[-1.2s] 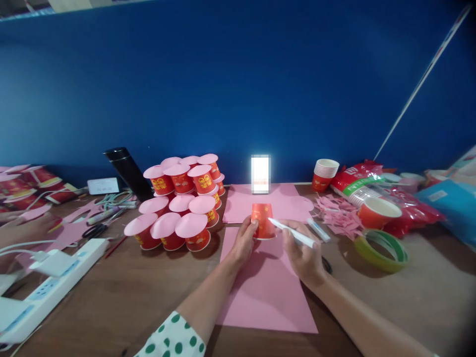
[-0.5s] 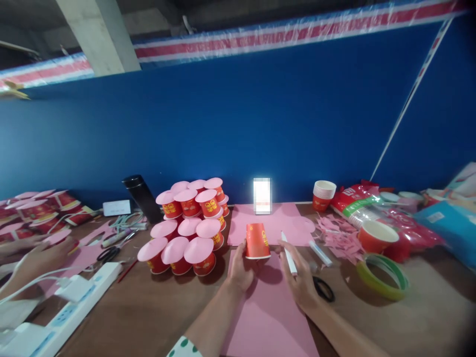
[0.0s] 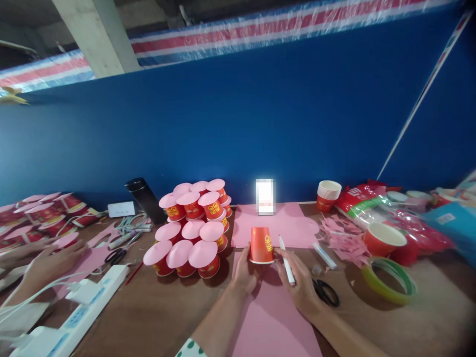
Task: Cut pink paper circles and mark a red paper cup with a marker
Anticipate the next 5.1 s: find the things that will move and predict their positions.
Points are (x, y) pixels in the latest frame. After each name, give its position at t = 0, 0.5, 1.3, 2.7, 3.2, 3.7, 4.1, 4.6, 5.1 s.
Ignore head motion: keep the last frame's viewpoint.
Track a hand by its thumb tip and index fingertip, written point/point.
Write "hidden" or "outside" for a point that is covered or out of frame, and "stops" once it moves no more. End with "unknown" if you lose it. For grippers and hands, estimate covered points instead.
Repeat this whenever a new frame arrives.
left hand: (252, 242)/(260, 243) (249, 240)/(264, 240) (265, 251)/(265, 241) stops

